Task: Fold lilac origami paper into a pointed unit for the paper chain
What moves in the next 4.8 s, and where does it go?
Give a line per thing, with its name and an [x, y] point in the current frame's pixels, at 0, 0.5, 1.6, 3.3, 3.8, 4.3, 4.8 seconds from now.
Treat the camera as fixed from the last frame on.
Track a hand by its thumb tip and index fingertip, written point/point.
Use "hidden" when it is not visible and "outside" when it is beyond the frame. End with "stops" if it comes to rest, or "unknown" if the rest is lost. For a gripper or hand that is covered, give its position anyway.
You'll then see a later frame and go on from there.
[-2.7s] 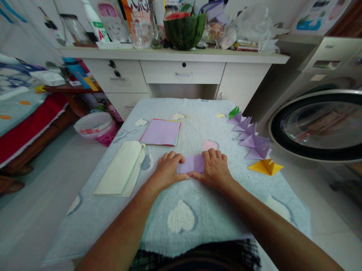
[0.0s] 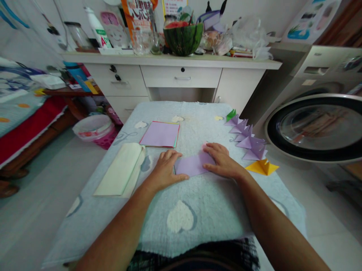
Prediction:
left hand: [187, 178]/[184, 157] [186, 177]/[184, 159] [173, 164]/[182, 164] [188, 168]/[188, 168] [183, 165]/[179, 162] [182, 165]/[180, 158] [185, 162]/[183, 158]
right hand: [204, 165]/[203, 149] [206, 161]/[203, 156] [206, 162]/[198, 158] [207, 166]/[212, 171] [208, 163]/[212, 164] [210, 164]/[207, 155] [208, 153]/[208, 152]

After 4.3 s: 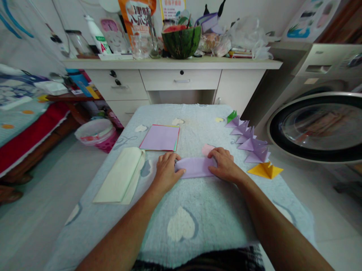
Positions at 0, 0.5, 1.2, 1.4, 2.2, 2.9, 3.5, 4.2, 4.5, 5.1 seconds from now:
left hand: [182, 169]/[181, 162] [185, 166]/[184, 162] [183, 162]/[182, 165] [182, 161]/[182, 164] [181, 161]/[181, 162] [181, 161]/[180, 162] [181, 161]/[180, 162] [179, 160]/[178, 163] stops
right hand: [212, 167]/[209, 158] [209, 157]/[208, 156] [211, 153]/[213, 157] stops

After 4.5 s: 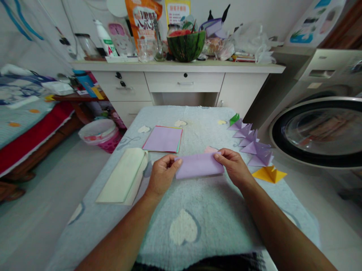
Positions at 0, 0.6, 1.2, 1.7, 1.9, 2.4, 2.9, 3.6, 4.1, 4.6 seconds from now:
left hand: [182, 161]/[179, 165] [181, 161]/[179, 164] [181, 162]/[178, 166] [181, 162]/[177, 167] [182, 162]/[178, 168] [181, 167]/[180, 171] [181, 168]/[179, 162] [189, 171]/[188, 171] [190, 181]/[187, 171] [180, 182]/[187, 172]
right hand: [214, 155]/[219, 160] [214, 155]/[219, 160] [214, 155]/[218, 160] [214, 155]/[218, 160] [211, 156]/[215, 162] [209, 161]/[213, 166] [209, 162]/[212, 160] [199, 170]/[205, 165] [192, 177]/[205, 166] [203, 177]/[211, 161]

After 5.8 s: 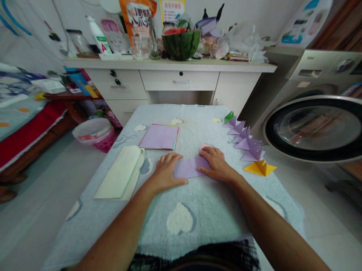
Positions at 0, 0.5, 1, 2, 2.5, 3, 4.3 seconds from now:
lilac origami paper sheet: [192, 167] [193, 168] [193, 163] [193, 167] [191, 160] [189, 161] [192, 164]
left hand: [185, 181]/[183, 158] [186, 183]/[185, 158] [189, 177]/[184, 150] [177, 177]/[192, 169] [188, 173]/[185, 173] [181, 169]/[178, 170] [185, 164]/[183, 167]
right hand: [198, 169]/[198, 156] [201, 165]/[199, 160] [210, 153]/[208, 153] [203, 174]/[194, 169] [200, 163]/[203, 169] [196, 161]/[198, 161] [198, 160]/[204, 165]

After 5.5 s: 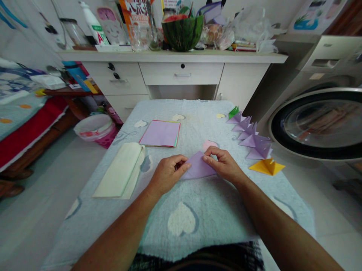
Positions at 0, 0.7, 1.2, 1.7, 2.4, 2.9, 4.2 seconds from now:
left hand: [190, 165]/[189, 169] [190, 165]/[188, 171] [192, 166]/[190, 173] [192, 167]/[189, 175] [192, 168]/[189, 177] [192, 167]/[189, 175] [184, 161]/[182, 168]

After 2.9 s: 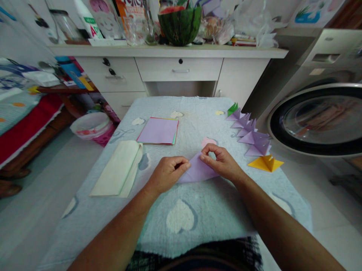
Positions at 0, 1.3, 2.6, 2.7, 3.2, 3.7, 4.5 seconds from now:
lilac origami paper sheet: [197, 170] [192, 164] [186, 167] stops
left hand: [190, 164]/[187, 172] [182, 159]/[181, 166] [178, 161]/[177, 162] [178, 161]/[177, 162] [177, 161]/[176, 161] [177, 161]/[177, 161] [176, 162]/[180, 162]
right hand: [200, 156]/[204, 160] [200, 160]/[201, 156] [190, 171]/[182, 161] stops

